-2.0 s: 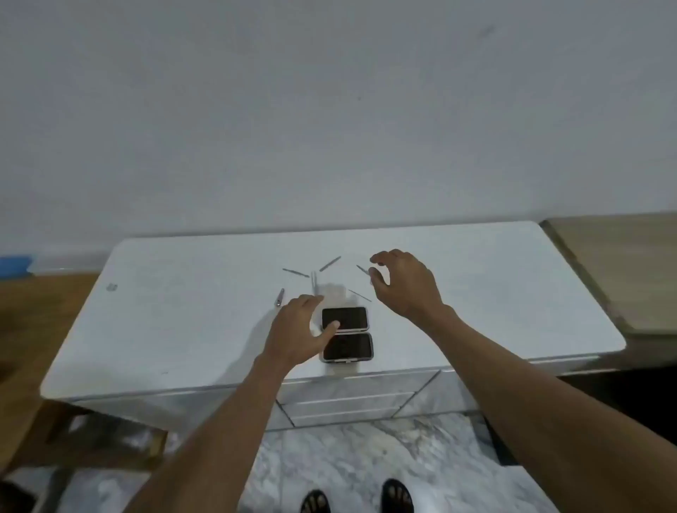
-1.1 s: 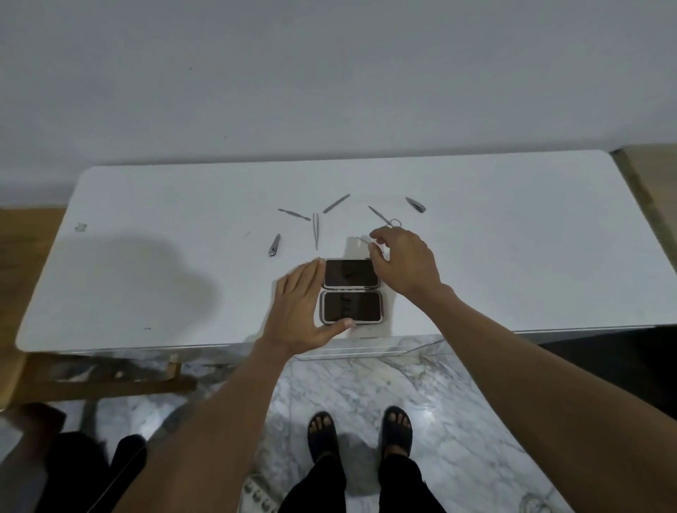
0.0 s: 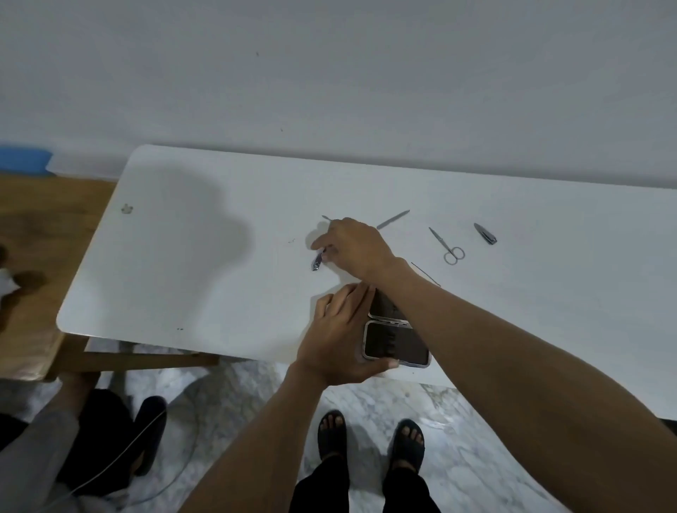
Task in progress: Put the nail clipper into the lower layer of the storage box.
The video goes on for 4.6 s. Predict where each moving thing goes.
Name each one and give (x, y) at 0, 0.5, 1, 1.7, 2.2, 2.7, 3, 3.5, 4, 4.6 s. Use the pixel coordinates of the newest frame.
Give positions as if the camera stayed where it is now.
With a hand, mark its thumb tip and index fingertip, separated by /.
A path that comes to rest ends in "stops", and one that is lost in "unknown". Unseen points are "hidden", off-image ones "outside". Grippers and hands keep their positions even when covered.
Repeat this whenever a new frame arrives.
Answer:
silver nail clipper: (318, 259) (327, 251) (378, 271) (418, 334) (409, 352) (408, 349) (408, 357) (405, 360) (397, 356) (388, 354)
right hand: (325, 253)/(314, 247) (344, 244)/(340, 246) (395, 270)/(384, 271) (415, 328)/(413, 324) (409, 358)/(410, 350) (422, 352)/(417, 340) (422, 356)/(418, 352) (413, 359)/(408, 351) (412, 357)/(408, 348) (408, 359)/(402, 351)

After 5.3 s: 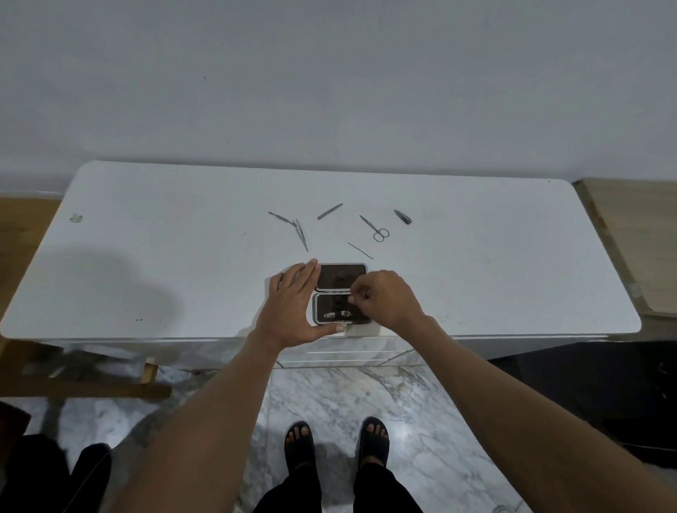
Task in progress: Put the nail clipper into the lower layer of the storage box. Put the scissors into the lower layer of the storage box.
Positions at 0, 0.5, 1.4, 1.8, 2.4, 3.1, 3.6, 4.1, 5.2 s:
small scissors: (376, 230) (376, 229) (369, 242) (370, 293) (361, 304) (347, 304) stops
slanted nail clipper: (403, 217) (403, 217) (403, 217) (403, 217) (403, 217) (403, 217) (403, 217) (402, 216) (365, 279)
right hand: (352, 298)/(352, 294) (384, 235)/(385, 233) (395, 247)/(388, 245) (389, 289)/(383, 287) (383, 302)/(377, 296) (363, 299)/(362, 299) (406, 231)/(408, 228) (407, 221)/(409, 218) (374, 282)/(374, 278)

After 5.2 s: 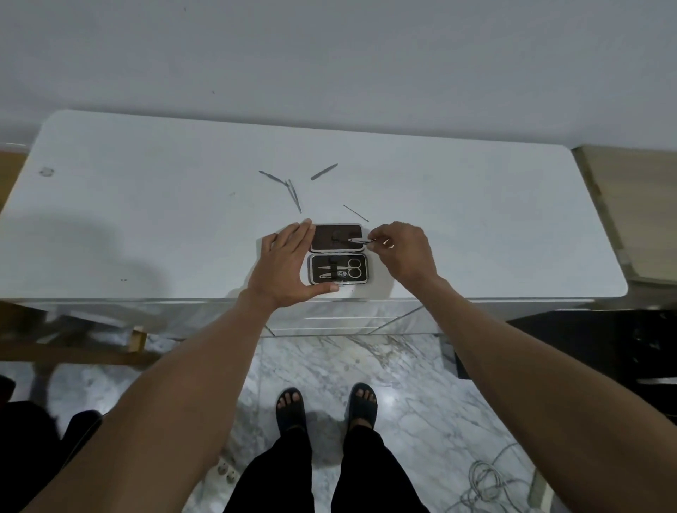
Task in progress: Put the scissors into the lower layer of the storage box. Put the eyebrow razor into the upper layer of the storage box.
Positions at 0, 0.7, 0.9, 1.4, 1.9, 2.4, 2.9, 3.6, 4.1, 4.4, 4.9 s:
slanted nail clipper: (361, 241) (346, 258) (335, 259) stops
flat metal eyebrow razor: (324, 171) (324, 171) (324, 171) (324, 171) (324, 171) (324, 171) (318, 174) (337, 200) (353, 234) (351, 242) (351, 242)
right hand: (370, 243)/(370, 239) (353, 259)/(350, 254) (346, 260)/(342, 255) (345, 260)/(340, 257) (366, 220)/(365, 219) (348, 184)/(347, 179) (328, 168)/(320, 171) (337, 199)/(337, 198) (352, 237)/(351, 232) (352, 242)/(350, 239) (360, 239)/(354, 237)

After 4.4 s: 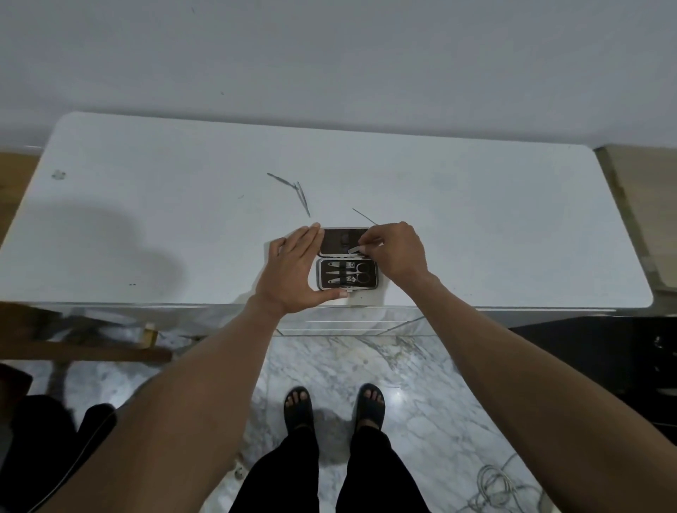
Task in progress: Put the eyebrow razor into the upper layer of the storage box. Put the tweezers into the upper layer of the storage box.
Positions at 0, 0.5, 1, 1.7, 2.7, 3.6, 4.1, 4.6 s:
flat metal eyebrow razor: (361, 248) (360, 248) (359, 248) (354, 248) (344, 248) stops
right hand: (361, 247)/(360, 244) (370, 244)/(364, 242) (374, 246)/(367, 246) (370, 241)/(363, 243) (366, 242)/(362, 243) (369, 213)/(368, 212) (316, 195)/(321, 196) (305, 192)/(303, 191)

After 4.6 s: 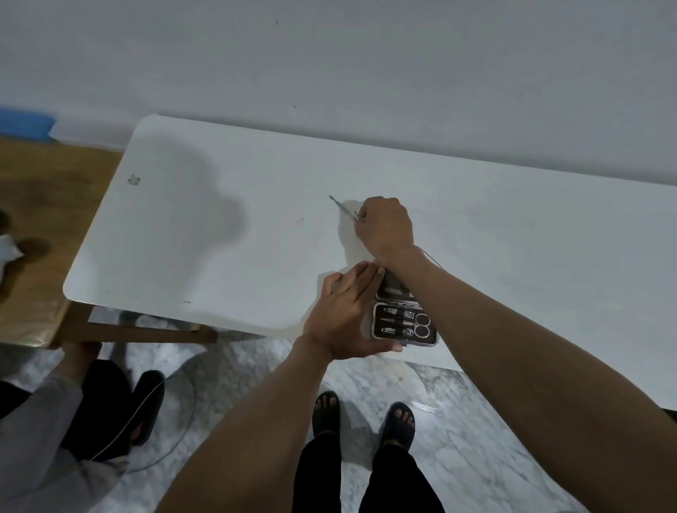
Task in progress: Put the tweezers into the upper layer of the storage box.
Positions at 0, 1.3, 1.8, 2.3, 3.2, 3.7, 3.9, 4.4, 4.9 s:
metal tweezers: (359, 217) (425, 288) (428, 285) (403, 282) stops
right hand: (368, 223)/(366, 221) (441, 294)/(440, 294) (445, 288)/(444, 289) (423, 286)/(421, 286) (450, 267)/(448, 262) (455, 270)/(453, 271) (462, 272)/(456, 275) stops

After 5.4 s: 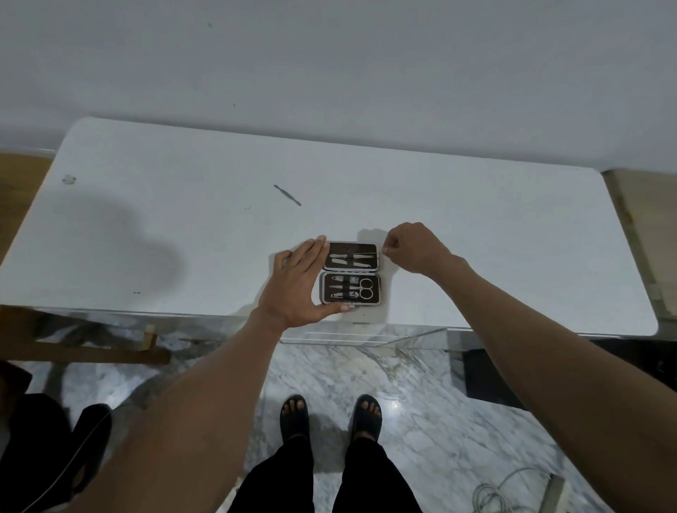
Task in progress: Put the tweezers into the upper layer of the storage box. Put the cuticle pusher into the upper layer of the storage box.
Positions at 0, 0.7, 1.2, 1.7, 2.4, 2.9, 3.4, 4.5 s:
thin metal pick: (376, 250) (367, 249) (356, 251) (350, 251) stops
metal cuticle pusher: (288, 195) (288, 195) (288, 195) (288, 195) (288, 195) (288, 195) (292, 200) (373, 250)
right hand: (394, 249)/(394, 257) (392, 251)/(391, 259) (374, 245)/(372, 251) (373, 246)/(368, 248) (339, 209)/(338, 210) (296, 201)/(302, 200) (314, 204)/(309, 206) (394, 250)/(387, 245)

